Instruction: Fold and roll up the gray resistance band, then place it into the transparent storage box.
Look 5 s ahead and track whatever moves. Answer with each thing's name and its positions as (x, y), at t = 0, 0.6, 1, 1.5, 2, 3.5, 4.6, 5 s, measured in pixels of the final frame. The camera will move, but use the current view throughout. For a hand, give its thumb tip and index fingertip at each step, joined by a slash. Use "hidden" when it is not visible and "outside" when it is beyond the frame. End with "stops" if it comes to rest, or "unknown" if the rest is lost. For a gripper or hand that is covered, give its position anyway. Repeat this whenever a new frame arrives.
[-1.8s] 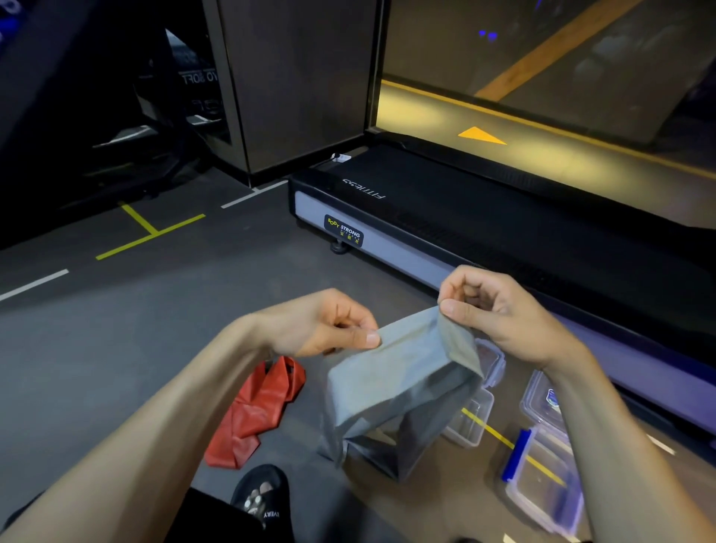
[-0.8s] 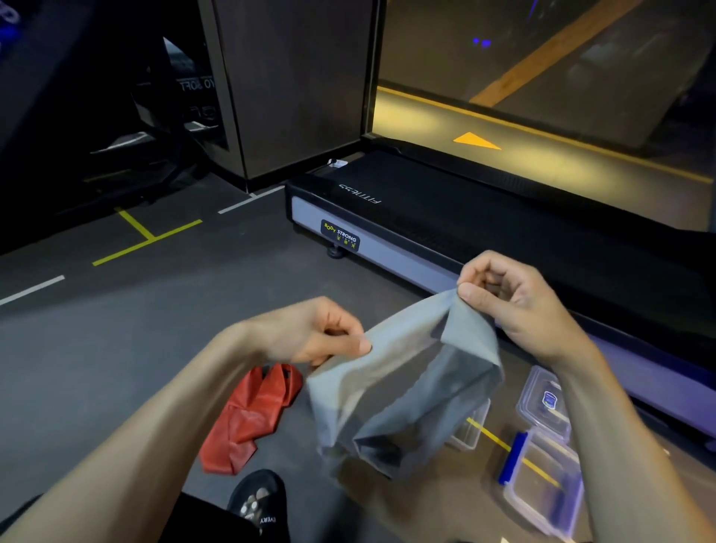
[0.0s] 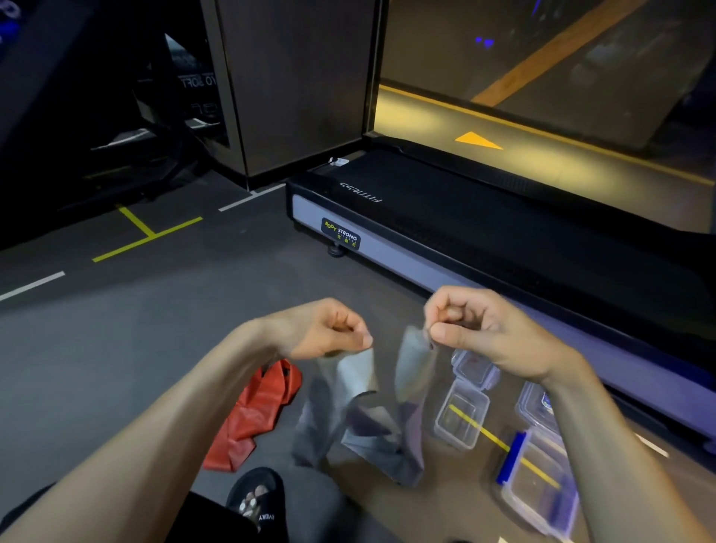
gray resistance band: (364, 409) (350, 413) (357, 396) (378, 391) (348, 396) (402, 367) (424, 352) (414, 364)
left hand: (369, 341)/(348, 356) (379, 351)/(370, 357) (365, 354)/(349, 367) (374, 358)/(365, 359) (376, 341)/(368, 346) (378, 325)/(370, 338) (367, 324)/(361, 320) (371, 315)/(364, 316)
right hand: (428, 331)/(430, 331) (384, 348)/(388, 347) (402, 326)/(407, 326) (426, 327)/(428, 326) (424, 330)/(426, 330) (444, 267)/(451, 268) (451, 275)/(452, 276) (451, 292)/(452, 293)

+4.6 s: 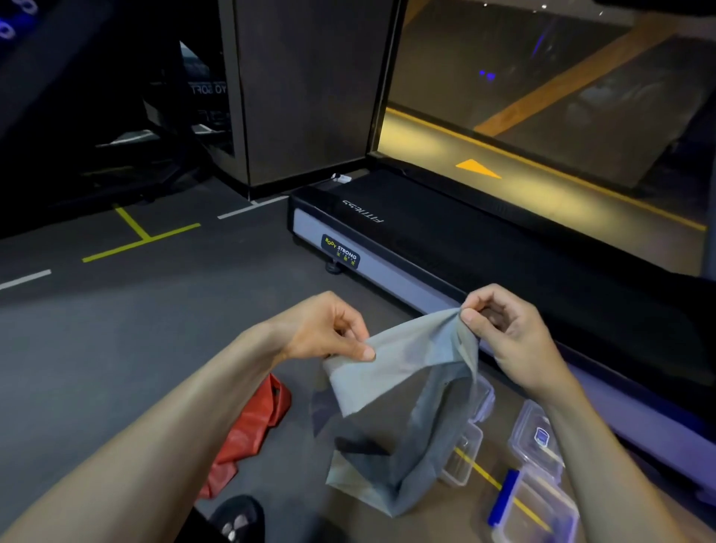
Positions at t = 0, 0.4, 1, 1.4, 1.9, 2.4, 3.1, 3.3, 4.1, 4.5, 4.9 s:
gray resistance band: (431, 392) (420, 404) (378, 434) (364, 429) (389, 413) (391, 410) (370, 434) (388, 425) (425, 412) (413, 431) (374, 434)
left hand: (373, 358)/(367, 353) (377, 348)/(370, 349) (395, 361)/(392, 365) (379, 360)/(379, 368) (376, 364)/(372, 371) (383, 358)/(373, 362) (402, 359)/(385, 369) (385, 371)/(373, 374) (361, 352)/(357, 363) (381, 345)/(379, 356) (402, 361)/(390, 372)
right hand: (462, 312)/(464, 314) (460, 329)/(462, 330) (395, 369)/(396, 370) (394, 362)/(394, 364) (442, 333)/(444, 336) (451, 339)/(453, 343) (399, 364)/(401, 364) (422, 360)/(424, 362) (468, 327)/(470, 333) (449, 362)/(454, 368) (405, 370)/(406, 373)

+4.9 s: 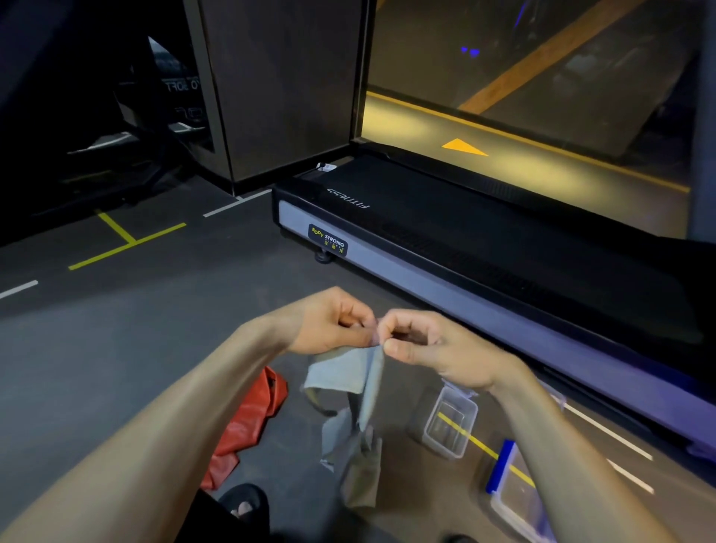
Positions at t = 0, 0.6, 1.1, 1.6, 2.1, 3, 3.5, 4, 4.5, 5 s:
gray resistance band: (354, 409) (400, 407) (399, 403) (382, 417) (357, 413) (367, 406) (353, 408) (355, 389) stops
left hand: (379, 338)/(367, 349) (332, 339)/(329, 349) (340, 337)/(335, 337) (349, 329)/(346, 342) (370, 339)/(352, 352) (347, 316)/(343, 315) (363, 316)/(362, 314) (354, 297)/(358, 272) (360, 287)/(355, 283) (364, 296)/(360, 294)
right hand: (380, 345)/(381, 348) (420, 331)/(423, 335) (423, 321)/(425, 324) (415, 346)/(419, 351) (368, 347)/(370, 349) (394, 356)/(396, 358) (372, 320)/(376, 323) (371, 305)/(374, 305) stops

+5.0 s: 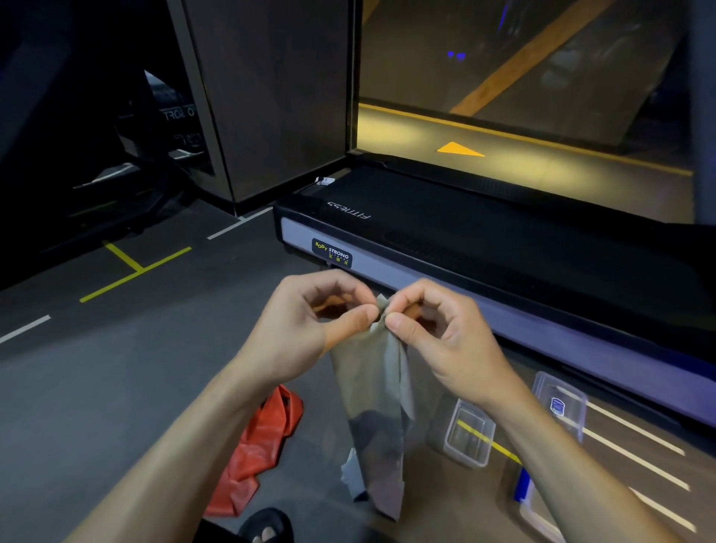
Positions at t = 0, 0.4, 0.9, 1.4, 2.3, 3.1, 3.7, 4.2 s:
gray resistance band: (375, 405) (377, 406) (373, 412) (374, 411) (353, 412) (366, 408) (374, 402) (377, 404)
left hand: (375, 312)/(370, 310) (377, 317)/(374, 311) (378, 321)/(376, 314) (379, 322)/(380, 314) (346, 283)/(338, 297) (357, 296)/(348, 288) (376, 303)/(372, 287) (380, 297)/(379, 288)
right hand: (386, 321)/(389, 319) (388, 319)/(390, 316) (389, 319)/(389, 320) (390, 317)/(392, 316) (362, 356)/(363, 358) (382, 322)/(386, 326) (392, 312)/(395, 313) (395, 310)/(397, 311)

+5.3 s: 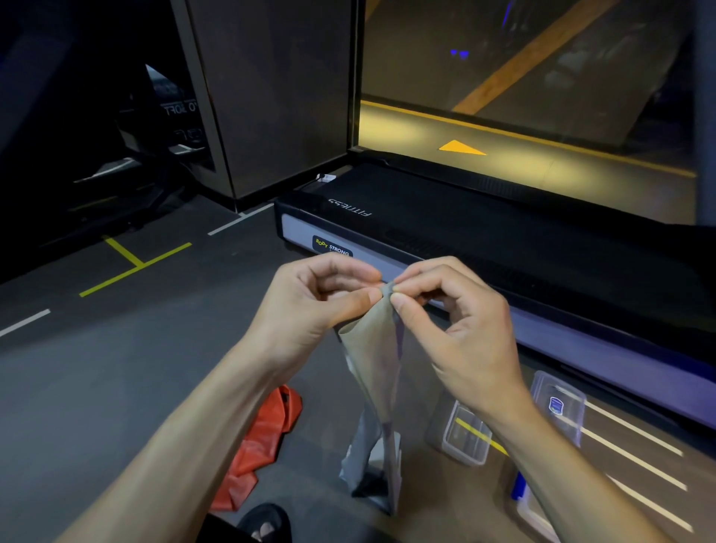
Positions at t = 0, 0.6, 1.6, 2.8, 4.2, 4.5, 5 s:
gray resistance band: (377, 400) (379, 400) (383, 397) (379, 396) (387, 394) (393, 374) (392, 364)
left hand: (382, 297)/(379, 281) (387, 302)/(381, 282) (390, 303)/(392, 282) (387, 300)/(388, 279) (398, 303)/(395, 276) (384, 293)/(376, 260) (367, 261)/(360, 252)
right hand: (397, 301)/(397, 301) (396, 300)/(396, 299) (407, 296)/(410, 293) (403, 299)/(407, 294) (406, 291)/(410, 292) (426, 270)/(428, 271) (437, 239)/(443, 244)

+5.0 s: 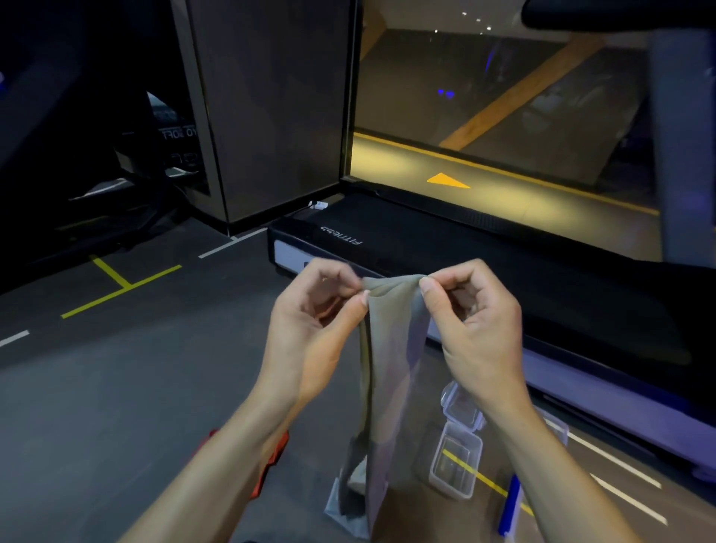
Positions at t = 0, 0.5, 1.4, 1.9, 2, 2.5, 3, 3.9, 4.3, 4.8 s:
gray resistance band: (385, 397) (409, 362) (557, 172) (571, 21) (585, 2) (608, 6) (501, 48) (476, 74) (509, 106) (512, 109)
left hand: (364, 300)/(358, 293) (398, 202)/(401, 195) unknown
right hand: (426, 282)/(431, 288) (468, 179)/(476, 189) unknown

